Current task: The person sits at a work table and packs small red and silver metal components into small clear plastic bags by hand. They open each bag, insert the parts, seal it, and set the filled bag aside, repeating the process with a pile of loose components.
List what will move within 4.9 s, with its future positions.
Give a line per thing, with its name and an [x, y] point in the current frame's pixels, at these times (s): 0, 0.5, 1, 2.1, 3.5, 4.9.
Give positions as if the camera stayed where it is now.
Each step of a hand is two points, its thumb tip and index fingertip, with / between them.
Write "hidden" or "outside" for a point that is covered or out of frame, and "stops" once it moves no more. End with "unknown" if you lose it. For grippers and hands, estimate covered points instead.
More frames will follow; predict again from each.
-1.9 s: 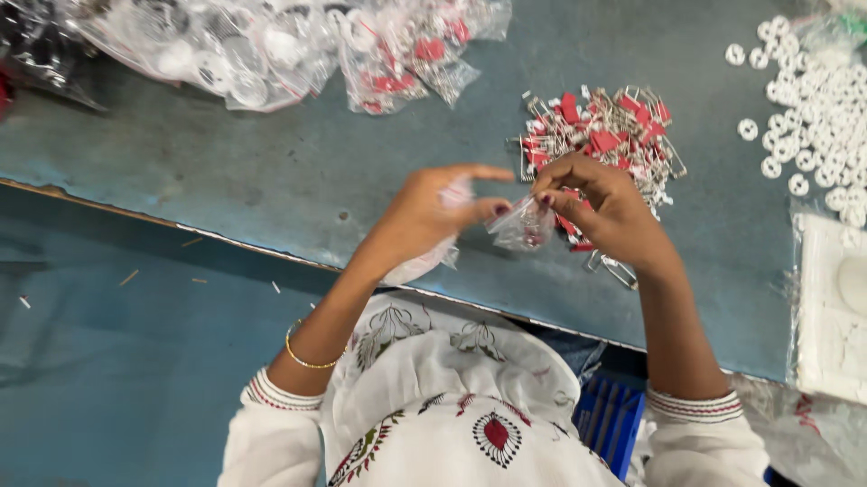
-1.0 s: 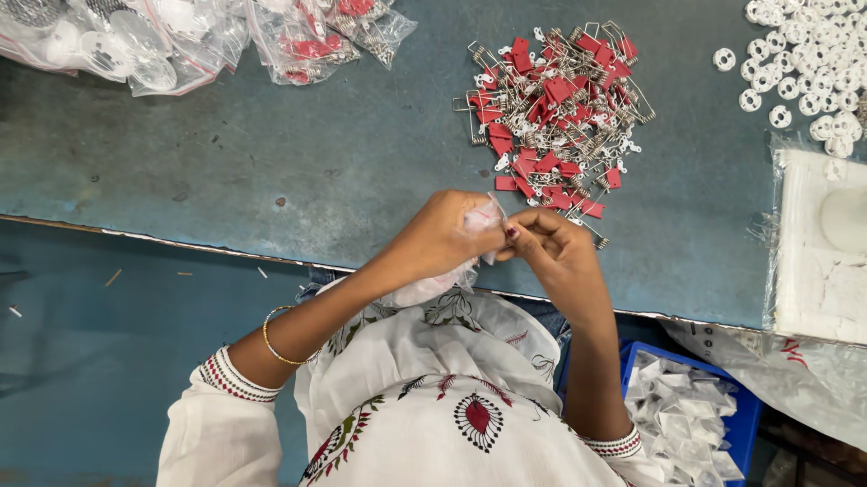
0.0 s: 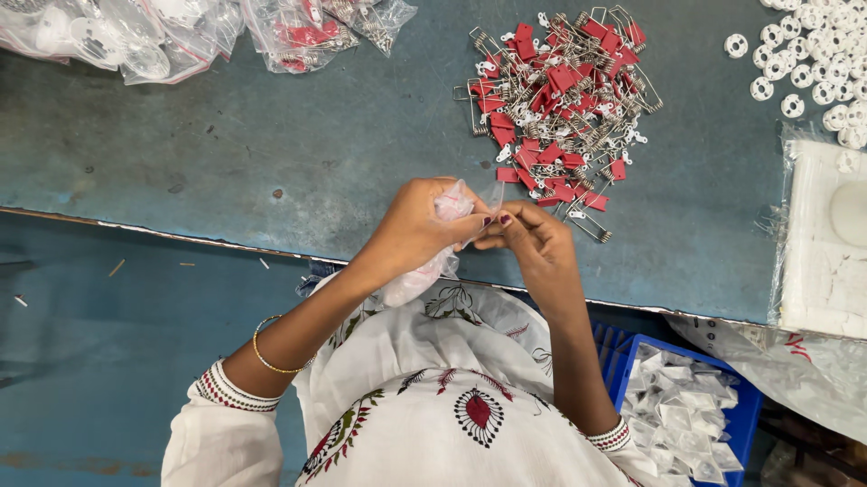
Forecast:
bunch of empty clear plastic bags: [424, 268] [456, 229] [421, 194] [419, 227] [459, 192] [411, 128]
small zip bag of red and silver parts: [490, 210] [489, 215] [514, 213] [487, 226] [547, 171] [613, 37]
left hand: [486, 220]/[481, 220] [489, 228]/[467, 219] [452, 200]/[438, 185] [489, 236]/[488, 207] [535, 148]/[524, 138] [457, 73]/[446, 70]
right hand: [505, 214]/[486, 216] [498, 219]/[488, 224] [532, 221]/[534, 243] [508, 228]/[529, 210] [575, 200]/[556, 186] [676, 18]/[681, 15]

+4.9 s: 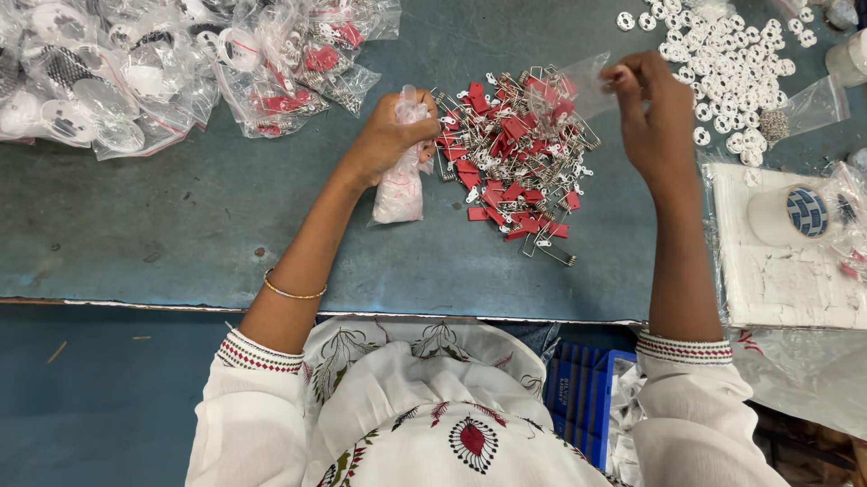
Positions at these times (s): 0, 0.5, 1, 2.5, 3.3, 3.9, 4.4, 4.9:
bunch of empty clear plastic bags: [401, 179] [398, 180] [401, 181] [449, 206] [429, 178] [418, 140] [402, 169] [396, 172]
small zip bag of red and silver parts: [569, 92] [542, 100] [552, 95] [554, 114] [428, 103] hidden hidden hidden
left hand: [439, 128]/[430, 126] [441, 126]/[431, 124] [442, 127]/[432, 128] [477, 146]/[476, 149] [425, 92]/[447, 75] [378, 43]/[427, 47] [416, 78]/[440, 77] [423, 94]/[446, 86]
right hand: [618, 75]/[621, 73] [604, 67]/[605, 73] [564, 98]/[578, 91] [576, 112]/[577, 115] [445, 139]/[434, 107] [394, 108]/[407, 59] [424, 94]/[419, 68] [481, 83]/[467, 59]

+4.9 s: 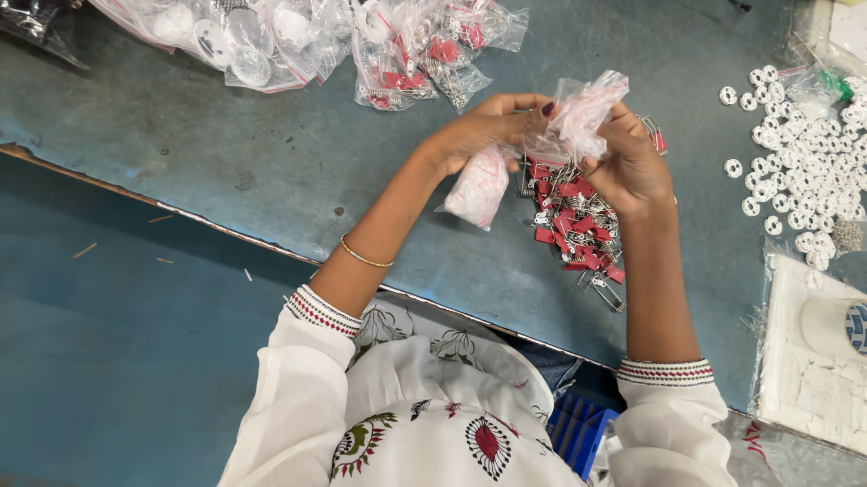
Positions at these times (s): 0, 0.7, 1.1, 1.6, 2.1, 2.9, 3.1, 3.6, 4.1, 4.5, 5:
bunch of empty clear plastic bags: [485, 179] [503, 176] [510, 180] [511, 186] [505, 179] [493, 180] [495, 186] [487, 166] [524, 132] [534, 138] [483, 173]
left hand: [543, 115]/[558, 113] [540, 115]/[547, 119] [549, 118]/[547, 116] [553, 125]/[564, 112] [542, 99]/[556, 100] [548, 129]/[537, 107] [555, 136]/[542, 114] [522, 95]/[517, 83] [525, 98]/[531, 87] [534, 126]/[531, 120] [508, 98]/[507, 84]
right hand: [595, 120]/[590, 94] [601, 113]/[598, 110] [576, 121]/[575, 104] [564, 100]/[575, 106] [590, 108]/[607, 76] [604, 133]/[593, 135] [562, 130]/[560, 130] [582, 114]/[580, 91] [543, 122]/[537, 101] [531, 128]/[539, 117] [560, 114]/[542, 102]

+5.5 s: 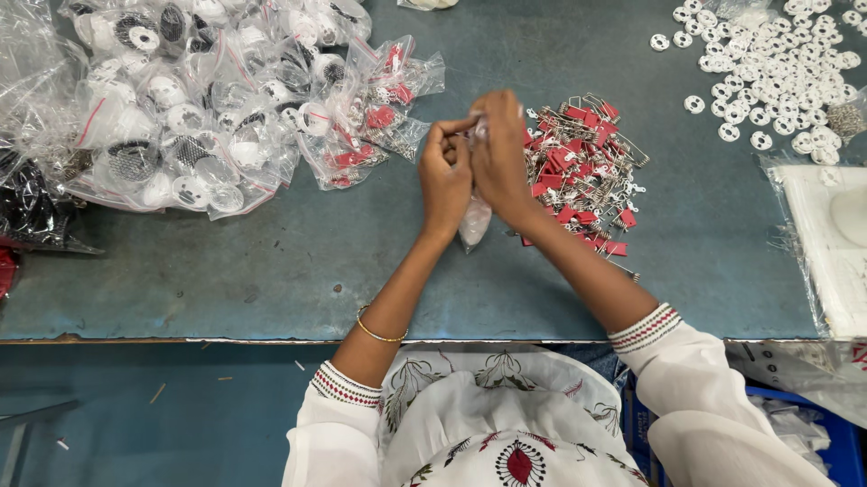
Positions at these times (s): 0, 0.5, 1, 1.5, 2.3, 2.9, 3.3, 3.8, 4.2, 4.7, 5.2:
bunch of empty clear plastic bags: [474, 214] [472, 193] [473, 198] [469, 202] [481, 205] [477, 214] [470, 205] [463, 154] [326, 163] [380, 244] [404, 266]
small zip bag of red and silver parts: [390, 127] [390, 127] [390, 127] [390, 127] [390, 127] [390, 127] [390, 127] [390, 127] [377, 134] [466, 162] [477, 209]
small zip bag of red and silver parts: hidden hidden hidden hidden hidden hidden hidden hidden hidden [441, 159] [465, 235]
left hand: [464, 135]/[470, 125] [445, 129]/[452, 125] [465, 136]/[464, 132] [469, 136]/[473, 137] [478, 153]/[483, 128] [497, 171]/[499, 147] [480, 152]/[475, 127] [478, 134]/[472, 104] [271, 135]/[261, 123] [363, 186]/[357, 174] [425, 204]/[428, 197]
right hand: [482, 119]/[478, 113] [475, 150]/[457, 129] [472, 143]/[474, 131] [493, 137]/[485, 133] [498, 154]/[504, 132] [506, 149]/[507, 140] [490, 142]/[504, 135] [484, 112]/[491, 114] [391, 156]/[385, 115] [486, 155]/[476, 155] [496, 206]/[480, 186]

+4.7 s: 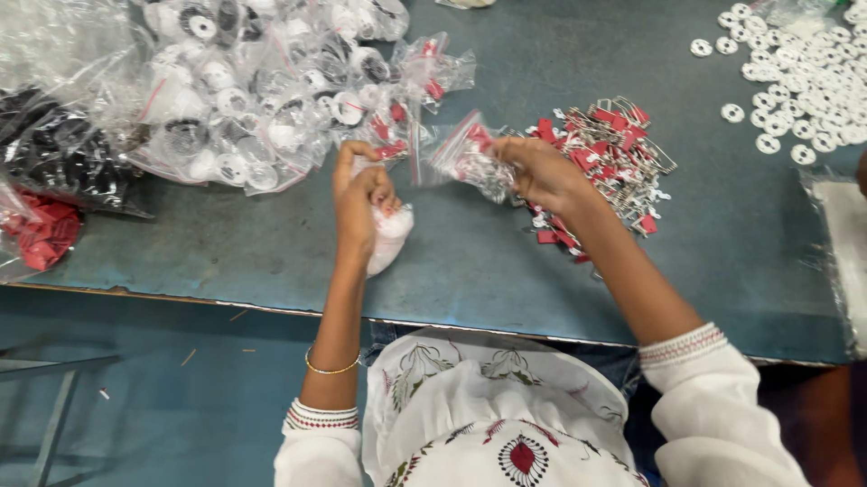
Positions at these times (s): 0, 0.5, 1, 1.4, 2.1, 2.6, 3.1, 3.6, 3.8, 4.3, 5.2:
bunch of empty clear plastic bags: [387, 227] [409, 251] [466, 300] [489, 322] [491, 317] [489, 324] [485, 309] [453, 267] [473, 246] [512, 247] [483, 265]
small zip bag of red and silver parts: [474, 156] [472, 201] [509, 233] [514, 236] [514, 239] [518, 246] [528, 246] [562, 251] [604, 237] [609, 187] [616, 147]
small zip bag of red and silver parts: [454, 152] [462, 227] [440, 193] stops
left hand: [376, 171]/[370, 159] [434, 193]/[438, 187] [488, 258]/[495, 245] [525, 270]/[518, 277] [534, 269]/[535, 284] [522, 269]/[517, 284] [507, 248]/[495, 260] [557, 247]/[533, 249] [591, 237]/[566, 239] [567, 176]/[554, 201] [528, 197]/[521, 221]
right hand: [498, 151]/[489, 150] [503, 200]/[490, 181] [543, 284]/[536, 262] [538, 262]/[538, 251] [537, 258]/[531, 263] [536, 264]/[525, 265] [545, 263]/[556, 267] [571, 265]/[565, 237] [636, 241]/[589, 208] [675, 197]/[650, 194] [657, 121]/[661, 122]

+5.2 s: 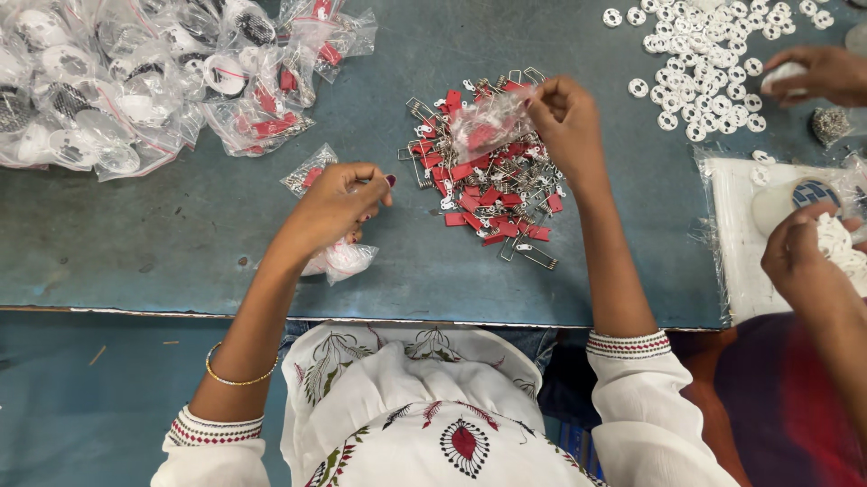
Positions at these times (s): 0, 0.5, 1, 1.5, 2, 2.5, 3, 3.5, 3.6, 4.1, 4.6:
bunch of empty clear plastic bags: [341, 257] [331, 258] [324, 258] [325, 256] [204, 237] [267, 242] [359, 268] [376, 286] [382, 289] [359, 278] [352, 291]
small zip bag of red and silver parts: [490, 124] [518, 90] [506, 105] [348, 159] hidden hidden hidden hidden hidden hidden hidden
small zip bag of red and silver parts: [310, 173] [310, 173] [310, 173] [310, 173] [305, 180] [385, 161] [428, 213] [427, 227] [431, 227] [414, 245] [434, 249]
left hand: [387, 182]/[384, 207] [373, 183]/[372, 206] [365, 171]/[363, 184] [333, 149]/[346, 146] [164, 167]/[170, 186] [268, 157]/[268, 149] [405, 211]/[410, 204] [426, 237]/[423, 246] [426, 241]/[422, 248] [394, 226]/[390, 240] [415, 254]/[380, 252]
right hand: [528, 98]/[533, 99] [526, 86]/[535, 76] [558, 84]/[558, 72] [364, 148]/[352, 137] [323, 214]/[298, 184] [393, 138]/[388, 146] [440, 191]/[430, 187] [436, 226]/[427, 236] [440, 230]/[429, 239] [439, 245]/[435, 255] [451, 248]/[448, 262]

